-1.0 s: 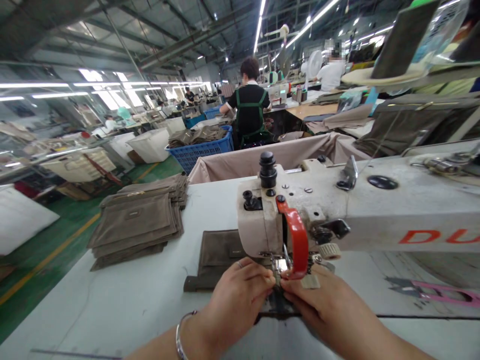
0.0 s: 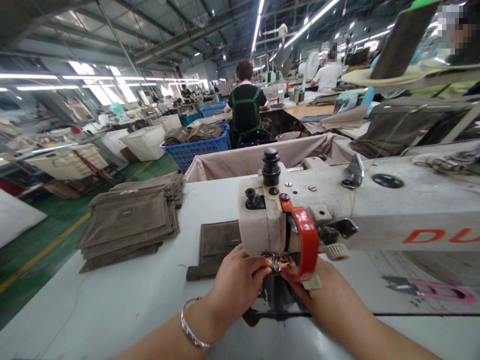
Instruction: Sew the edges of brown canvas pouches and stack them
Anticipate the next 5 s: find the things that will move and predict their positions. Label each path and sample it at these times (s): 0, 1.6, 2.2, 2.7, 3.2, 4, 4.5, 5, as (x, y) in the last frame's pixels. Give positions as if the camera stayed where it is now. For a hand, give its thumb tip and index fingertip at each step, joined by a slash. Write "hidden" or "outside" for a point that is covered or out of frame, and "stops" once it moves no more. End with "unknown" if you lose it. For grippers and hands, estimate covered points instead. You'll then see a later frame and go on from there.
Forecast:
brown canvas pouch: (126, 217) (126, 217) (126, 217) (137, 216) (225, 304) outside outside outside
right hand: (292, 271)/(281, 274) outside (468, 156)/(434, 149) unknown

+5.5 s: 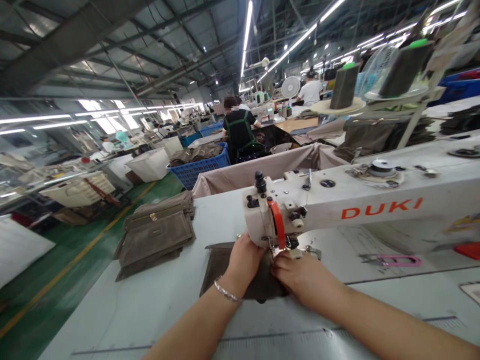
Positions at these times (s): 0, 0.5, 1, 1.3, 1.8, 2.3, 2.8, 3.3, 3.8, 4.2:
brown canvas pouch: (244, 273) (241, 274) (240, 270) (241, 269) (243, 269) (247, 268) (247, 269) (243, 266) (242, 258) (242, 259)
left hand: (262, 243)/(266, 243) (268, 274)/(279, 259) (269, 271)/(279, 261) (278, 297)/(276, 260) (285, 305)/(288, 290) (278, 298)/(282, 297) (277, 300)/(288, 287) (283, 299)/(291, 297) (278, 297)/(290, 295) (281, 301)/(289, 294)
right hand: (285, 273)/(276, 276) (288, 286)/(273, 282) (287, 285)/(276, 284) (306, 285)/(291, 286) (298, 275)/(299, 278) (293, 300)/(291, 301) (292, 301)/(295, 309) (297, 302)/(293, 309) (297, 297)/(290, 303) (299, 294)/(287, 298)

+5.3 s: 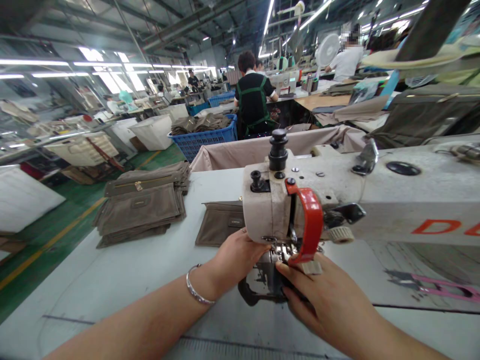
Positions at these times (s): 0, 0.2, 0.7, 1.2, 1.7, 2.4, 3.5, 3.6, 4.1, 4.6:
brown canvas pouch: (229, 223) (229, 224) (243, 291) (247, 299) (254, 318) (252, 313) (247, 255) (246, 251) (241, 225) (239, 215)
left hand: (267, 246)/(275, 248) (263, 246)/(273, 247) (273, 302)/(269, 291) (231, 295)/(220, 270) (228, 340)/(225, 294) outside (281, 329)/(287, 317) (275, 311)/(285, 308) (270, 266)/(275, 268) (267, 251)/(273, 252)
right hand: (291, 287)/(278, 269) (291, 287)/(276, 268) (297, 293)/(273, 281) (298, 293)/(279, 284) (262, 358)/outside outside (302, 326)/(280, 314) (298, 317)/(277, 307) (290, 276)/(273, 266) (291, 273)/(278, 266)

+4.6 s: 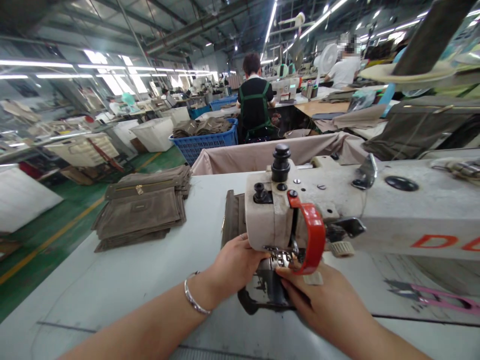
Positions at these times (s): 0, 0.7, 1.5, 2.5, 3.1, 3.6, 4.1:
brown canvas pouch: (239, 220) (230, 282) (231, 270) (228, 247) (228, 237) stops
left hand: (266, 257)/(273, 258) (274, 344)/(267, 307) (278, 305)/(285, 288) (275, 279)/(280, 276) (270, 263)/(274, 268) stops
right hand: (291, 280)/(278, 273) (297, 290)/(275, 283) (304, 293)/(277, 280) (293, 280)/(274, 274) (288, 264)/(278, 265) stops

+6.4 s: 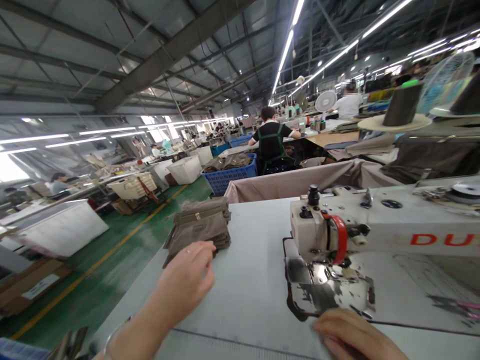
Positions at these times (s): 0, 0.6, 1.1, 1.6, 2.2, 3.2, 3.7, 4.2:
brown canvas pouch: (198, 227) (200, 226) (235, 249) (278, 317) (313, 355) (270, 281) (280, 286) (279, 286)
left hand: (207, 256)/(211, 255) (204, 242)/(207, 239) (231, 267)/(228, 272) (298, 317)/(298, 296) (300, 327)/(299, 311) unknown

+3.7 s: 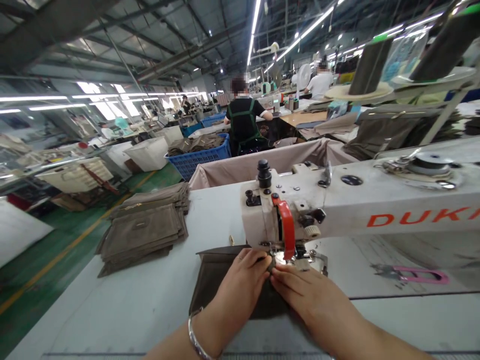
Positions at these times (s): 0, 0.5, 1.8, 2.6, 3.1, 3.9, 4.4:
brown canvas pouch: (233, 282) (231, 282) (232, 276) (235, 257) (238, 257) (234, 246) (229, 232)
left hand: (267, 275)/(278, 264) (268, 274)/(280, 269) (268, 293)/(284, 283) (276, 294)/(284, 285) (273, 295)/(284, 290) (274, 281)/(280, 284) (269, 257)/(275, 254)
right hand: (289, 292)/(270, 282) (288, 293)/(272, 285) (298, 317)/(286, 325) (296, 306)/(281, 306) (300, 307)/(289, 311) (298, 293)/(277, 283) (291, 285)/(275, 268)

